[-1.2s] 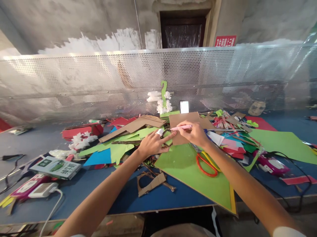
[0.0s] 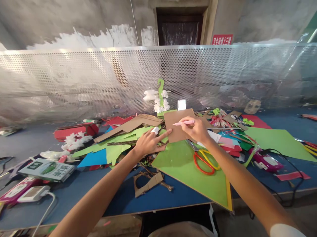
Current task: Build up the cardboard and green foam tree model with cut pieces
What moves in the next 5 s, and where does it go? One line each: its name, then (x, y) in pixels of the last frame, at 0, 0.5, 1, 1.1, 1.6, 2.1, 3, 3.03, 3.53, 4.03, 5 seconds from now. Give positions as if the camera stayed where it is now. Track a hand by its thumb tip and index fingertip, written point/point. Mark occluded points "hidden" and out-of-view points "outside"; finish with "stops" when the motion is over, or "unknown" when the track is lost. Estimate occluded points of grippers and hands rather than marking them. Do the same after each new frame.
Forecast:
pink pen: (184, 123) (180, 124) (179, 123) (175, 125) (183, 122) (184, 121) (188, 130) (188, 129) (196, 117) (196, 113) (196, 119)
square brown cardboard sheet: (180, 124) (179, 125) (180, 125) (179, 124) (179, 123) (178, 124) (177, 122) (177, 122) (176, 119) (182, 113) (180, 124)
left hand: (166, 145)/(168, 130) (165, 145)/(168, 130) (165, 144)/(168, 130) (165, 144)/(169, 130) (164, 143)/(167, 129) (164, 143)/(167, 129) (164, 141)/(165, 127) (164, 141)/(165, 126) (162, 140)/(164, 124) (153, 124)/(152, 111) (164, 121)/(161, 109)
right hand: (181, 124)/(179, 125) (177, 125)/(175, 126) (177, 125)/(174, 125) (173, 126)/(171, 127) (181, 123)/(178, 125) (182, 123)/(181, 123) (184, 132)/(183, 134) (184, 131)/(183, 133) (191, 118)/(187, 116) (193, 116)/(195, 113) (193, 125)/(192, 123)

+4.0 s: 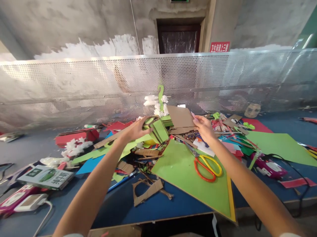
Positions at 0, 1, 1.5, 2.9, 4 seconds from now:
pink pen: (195, 118) (196, 124) (189, 127) (161, 150) (161, 150)
square brown cardboard sheet: (181, 118) (180, 129) (170, 131) (156, 123) (154, 121)
scissors with red and yellow handles: (199, 159) (199, 159) (199, 159) (198, 153) (184, 146)
green foam and cardboard hexagonal model: (158, 130) hidden hidden (171, 129) (171, 129)
left hand: (153, 129)/(153, 117) (164, 126)/(161, 114) unknown
right hand: (192, 121)/(194, 118) (193, 130)/(192, 128) (184, 133)/(183, 133) (200, 159)/(197, 152) (179, 151)/(177, 146)

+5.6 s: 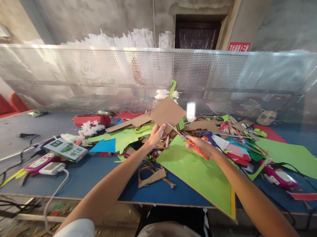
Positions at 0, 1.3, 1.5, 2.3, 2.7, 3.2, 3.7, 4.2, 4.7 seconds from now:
square brown cardboard sheet: (167, 115) (169, 115) (169, 114) (173, 116) (174, 116) (170, 122) (158, 109) (158, 109) (163, 111)
left hand: (166, 124)/(164, 128) (167, 125)/(164, 129) (168, 125)/(164, 129) (172, 127)/(168, 132) (165, 123)/(163, 131) (160, 126)/(154, 130) (160, 119)/(160, 124) (159, 121)/(162, 122) (163, 123)/(165, 128)
right hand: (183, 145)/(184, 143) (179, 142)/(184, 148) (178, 143)/(183, 147) (178, 141)/(184, 147) (180, 142)/(187, 147) (185, 146)/(189, 149) (184, 143)/(184, 142) (183, 144)/(187, 144) (186, 140)/(187, 143)

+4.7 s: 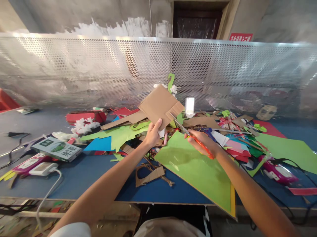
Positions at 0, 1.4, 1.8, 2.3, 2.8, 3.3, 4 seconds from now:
square brown cardboard sheet: (160, 107) (161, 107) (162, 109) (162, 109) (150, 102) (154, 146) (154, 146)
scissors with red and yellow handles: (192, 136) (189, 137) (189, 137) (187, 137) (190, 146) (193, 153) (193, 153)
small rectangular cardboard piece: hidden hidden hidden hidden (182, 131) (182, 131) (179, 125)
left hand: (161, 119)/(163, 125) (163, 119)/(166, 124) (164, 119)/(166, 122) (164, 121)/(166, 126) (149, 114)/(145, 118) (141, 141)/(138, 137) (181, 127)/(175, 128)
right hand: (185, 137)/(186, 140) (183, 138)/(184, 142) (181, 135)/(187, 143) (179, 137)/(184, 143) (180, 149)/(188, 150) (191, 140)/(191, 143) (183, 126)/(182, 125)

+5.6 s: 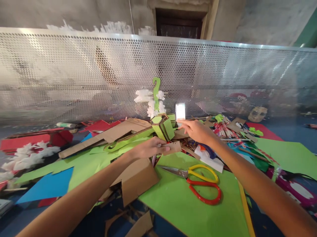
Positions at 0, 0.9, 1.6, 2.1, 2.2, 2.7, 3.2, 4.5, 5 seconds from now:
small rectangular cardboard piece: (171, 148) (175, 116) (171, 127) (169, 128) (169, 129) (173, 121) (174, 134) (166, 130) (166, 132)
green foam and cardboard hexagonal model: (163, 128) (163, 128) (160, 132) (161, 133) (161, 133) (161, 133) (163, 137) (159, 136) (158, 138)
left hand: (172, 149)/(162, 154) (150, 134)/(147, 128) (150, 137)/(150, 134) (150, 139)/(150, 131) (150, 139)/(152, 127) (148, 137)/(163, 131) (147, 140)/(166, 134) (148, 139)/(161, 127) (146, 140)/(161, 130)
right hand: (183, 126)/(177, 127) (183, 120)/(179, 116) (174, 137)/(174, 133) (174, 138)/(166, 134) (173, 139)/(166, 134) (185, 120)/(179, 119) (173, 130)/(173, 126) (169, 127)/(166, 124) (167, 130)/(164, 125)

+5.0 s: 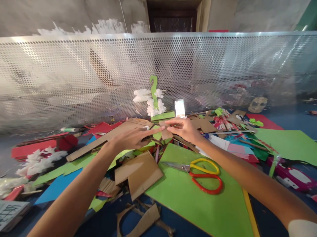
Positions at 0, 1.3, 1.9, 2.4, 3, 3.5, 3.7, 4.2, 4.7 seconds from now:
pink pen: (157, 153) hidden (180, 154) (184, 151) (185, 149) (183, 154) (194, 140) (174, 120) (175, 119)
small rectangular cardboard piece: (166, 130) (167, 128) (168, 131) (168, 131) (169, 132) (169, 133) (169, 133) (171, 136) (171, 135)
left hand: (148, 138)/(161, 128) (149, 138)/(163, 127) (148, 142)/(163, 132) (148, 142)/(163, 131) (148, 142)/(164, 133) (150, 142)/(165, 132) stops
right hand: (167, 128)/(164, 124) (157, 157)/(158, 158) (176, 153)/(167, 148) (179, 150)/(171, 147) (181, 149)/(176, 146) (180, 150)/(174, 148) (189, 140)/(184, 136) (168, 124)/(169, 126) (169, 125)/(169, 126)

